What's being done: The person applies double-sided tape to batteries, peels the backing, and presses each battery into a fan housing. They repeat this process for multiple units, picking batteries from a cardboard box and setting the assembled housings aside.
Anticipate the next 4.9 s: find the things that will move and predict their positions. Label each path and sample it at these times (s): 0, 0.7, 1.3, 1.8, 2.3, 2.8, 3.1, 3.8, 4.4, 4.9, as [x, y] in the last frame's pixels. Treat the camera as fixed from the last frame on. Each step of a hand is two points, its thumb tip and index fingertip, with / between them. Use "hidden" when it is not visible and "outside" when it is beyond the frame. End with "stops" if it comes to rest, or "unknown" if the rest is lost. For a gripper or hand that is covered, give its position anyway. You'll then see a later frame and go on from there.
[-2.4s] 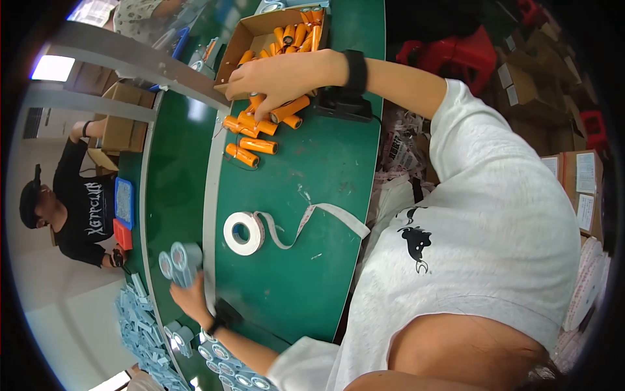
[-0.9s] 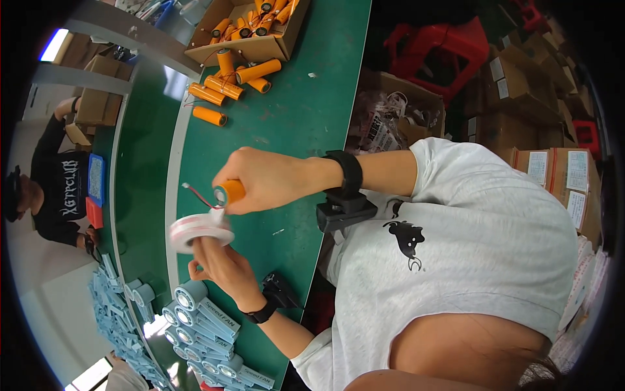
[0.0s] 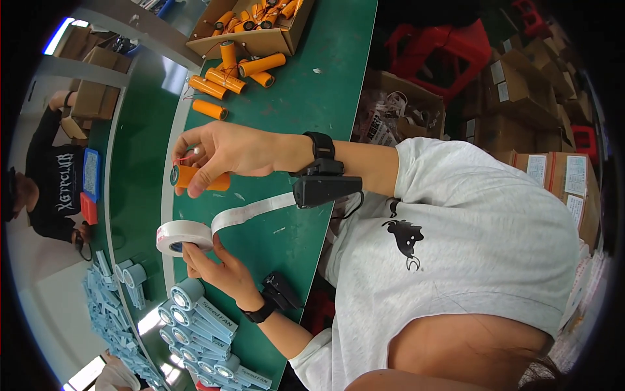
white double-sided tape roll: [185, 238] [193, 216] [224, 178] [213, 175] [177, 225] [181, 215] [186, 207] [210, 163] stops
orange battery: [200, 179] [191, 173] [187, 138] [269, 130] [278, 125] [171, 166] [190, 158] [246, 91] [272, 177] [267, 219]
light blue fan housing: hidden hidden hidden hidden hidden hidden hidden hidden [185, 212] [260, 224]
left hand: [214, 238]/[184, 236] [222, 221]/[197, 211] [227, 182]/[210, 172] [243, 188]/[216, 179] [211, 218]/[185, 219] [212, 213]/[189, 207] [206, 218]/[188, 212] [194, 169]/[173, 151] [189, 198]/[156, 181] [252, 234]/[241, 221]
right hand: [186, 190]/[174, 177] [161, 166]/[167, 165] [176, 124]/[165, 118] [252, 149]/[238, 142] [285, 149]/[259, 132] [156, 185]/[157, 177] [166, 148]/[168, 148] [237, 84]/[217, 69] [263, 182]/[243, 162] [266, 228]/[255, 207]

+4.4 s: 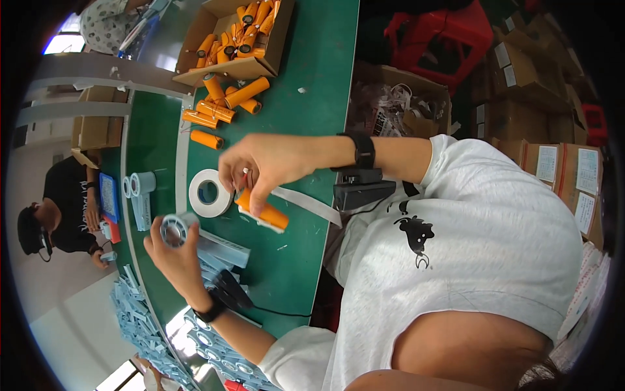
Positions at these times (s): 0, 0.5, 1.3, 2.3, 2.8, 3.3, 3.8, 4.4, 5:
orange battery: [263, 209] [259, 251] [278, 240] [255, 151] [263, 132] [264, 127] [271, 123] [271, 122] [258, 181]
light blue fan housing: [195, 238] [261, 245] stops
pair of light blue fan housings: [140, 193] [140, 193] [140, 193] [140, 193] [121, 238] [251, 328] stops
left hand: [197, 224]/[166, 212] [256, 253]/[244, 244] [240, 322]/[246, 325] [140, 153]/[124, 148] [149, 271]/[116, 268] [285, 336]/[258, 336] [240, 322]/[248, 320] [247, 315]/[255, 315] [254, 262]/[241, 251]
right hand: [255, 215]/[235, 198] [260, 258]/[247, 242] [281, 249]/[270, 231] [260, 152]/[260, 127] [266, 137]/[263, 115] [263, 132]/[259, 112] [262, 118]/[269, 102] [263, 116]/[272, 99] [252, 176]/[242, 154]

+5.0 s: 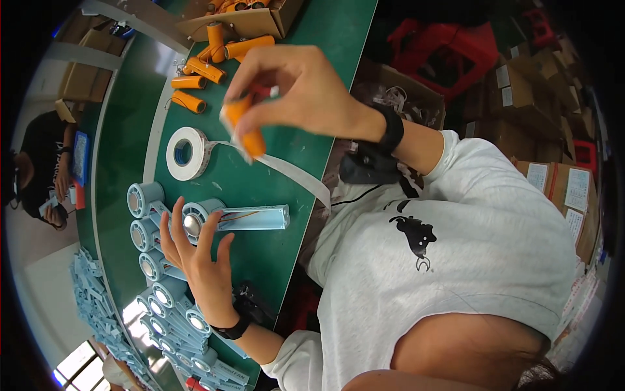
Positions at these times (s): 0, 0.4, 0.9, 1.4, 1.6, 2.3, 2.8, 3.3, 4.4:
orange battery: [245, 129] [193, 301] [215, 312] [228, 318] [232, 320] [223, 317] [171, 291] [233, 229] hidden
light blue fan housing: [228, 219] [223, 218] [215, 217] [228, 224] [234, 223] [234, 220] [214, 236] [191, 238] [202, 247]
left hand: [222, 238]/[209, 222] [235, 231]/[224, 216] [237, 226]/[224, 219] [215, 216]/[210, 217] [213, 217]/[210, 219] [212, 219]/[207, 209] [213, 219]/[208, 212] [221, 220]/[216, 221] [214, 221]/[214, 219]
right hand: [239, 123]/[233, 94] [245, 230]/[230, 215] [247, 236]/[242, 227] [260, 210]/[249, 203] [251, 208]/[246, 199] [252, 222]/[232, 213] [241, 221]/[239, 211] [266, 225]/[268, 207] [266, 212]/[257, 208]

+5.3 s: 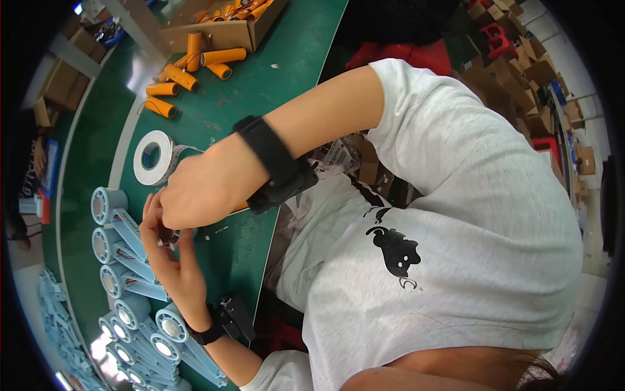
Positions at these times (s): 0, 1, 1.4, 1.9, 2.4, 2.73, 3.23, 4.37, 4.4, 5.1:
white double-sided tape roll: [154, 157] [154, 157] [154, 157] [153, 157] [115, 197] [132, 207] [66, 260] [198, 155] [212, 157] [209, 123]
orange battery: [237, 207] [281, 171] [74, 119] [116, 64] [116, 64] [116, 64] [116, 64] [116, 64] [116, 64] hidden
orange battery: [160, 108] [160, 108] [168, 107] [179, 107] [275, 190] [202, 36] [181, 186] [186, 19] outside [184, 118]
light blue fan housing: hidden [231, 196] [68, 133] [129, 44] stops
light blue fan housing: [118, 217] [118, 217] [118, 217] [118, 217] [118, 217] [118, 217] [118, 217] [118, 217] [118, 217] [145, 202]
left hand: [183, 232]/[161, 207] [210, 231]/[196, 207] [63, 180]/[59, 168] [171, 180]/[145, 169] [150, 219]/[119, 208] [158, 225]/[129, 222] [99, 240]/[73, 244] [211, 193]/[191, 177] [214, 190]/[196, 174] [125, 231]/[120, 193]
right hand: [196, 218]/[190, 212] [228, 203]/[212, 196] [154, 126]/[157, 116] [169, 134]/[177, 130] [272, 213]/[266, 193] [189, 58]/[193, 57] [185, 225]/[187, 206] [177, 7]/[167, 10] outside [179, 124]/[161, 105]

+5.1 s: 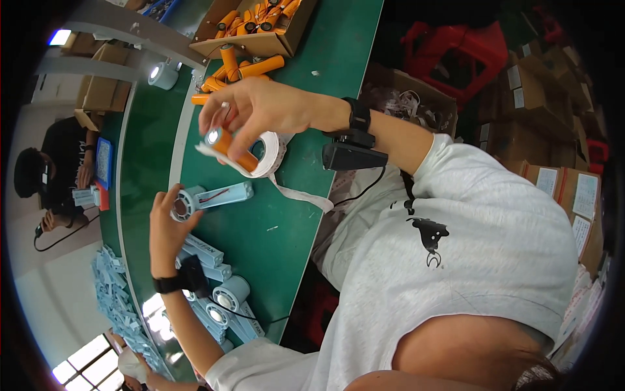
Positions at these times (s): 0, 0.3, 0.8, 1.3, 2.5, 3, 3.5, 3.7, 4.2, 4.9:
orange battery: [232, 150] [164, 209] [179, 238] hidden [239, 201] [242, 209] [239, 214] [238, 216] [213, 218] [222, 213]
light blue fan housing: [205, 199] [212, 205] [209, 203] [212, 201] [224, 200] [226, 204] [229, 204] [230, 204] [217, 208] [185, 208]
left hand: [187, 221]/[182, 190] [202, 214]/[203, 197] [209, 206]/[207, 196] [206, 203]/[205, 187] [210, 211]/[206, 185] [211, 211]/[204, 187] [211, 201]/[201, 175] [213, 203]/[203, 177] [213, 210]/[204, 181] [214, 215]/[205, 182]
right hand: [229, 154]/[209, 137] [222, 175]/[203, 172] [225, 207]/[206, 199] [220, 197]/[206, 194] [228, 192]/[223, 187] [219, 196]/[217, 188] [221, 207]/[221, 201] [224, 209]/[223, 204] [230, 209]/[229, 204] [242, 207]/[238, 202]

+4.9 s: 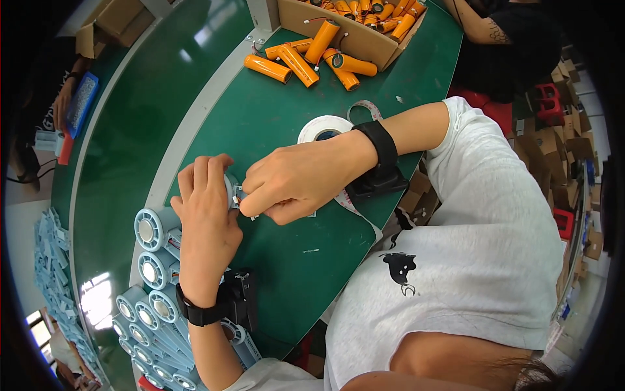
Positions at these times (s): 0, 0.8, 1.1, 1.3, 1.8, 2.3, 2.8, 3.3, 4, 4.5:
white double-sided tape roll: [325, 136] [325, 136] [325, 136] [325, 136] [325, 136] [329, 141] [246, 162] [192, 257] [242, 216] [260, 207]
orange battery: [331, 221] [324, 214] [353, 233] [348, 221] [133, 123] [270, 54] stops
orange battery: [267, 68] [267, 68] [267, 68] [267, 68] [267, 68] [267, 68] [267, 68] [219, 83] [305, 151] [277, 163]
light blue fan housing: [239, 195] [299, 212] [320, 222] [305, 213] [119, 126] [230, 67] stops
left hand: [223, 211]/[228, 165] [212, 197]/[224, 152] [195, 191]/[208, 137] [173, 177]/[183, 116] [99, 141]/[97, 112] [312, 168]/[308, 132] [237, 195]/[224, 172] [226, 250]/[185, 241] [235, 244]/[240, 219] [246, 241]/[252, 208]
right hand: [276, 212]/[275, 205] [248, 199]/[241, 181] [260, 200]/[234, 191] [246, 188]/[213, 160] [315, 58]/[308, 35] [343, 102]/[348, 96] [401, 217]/[393, 204] [237, 98]/[234, 83] [297, 166]/[281, 151] [263, 171]/[248, 151]

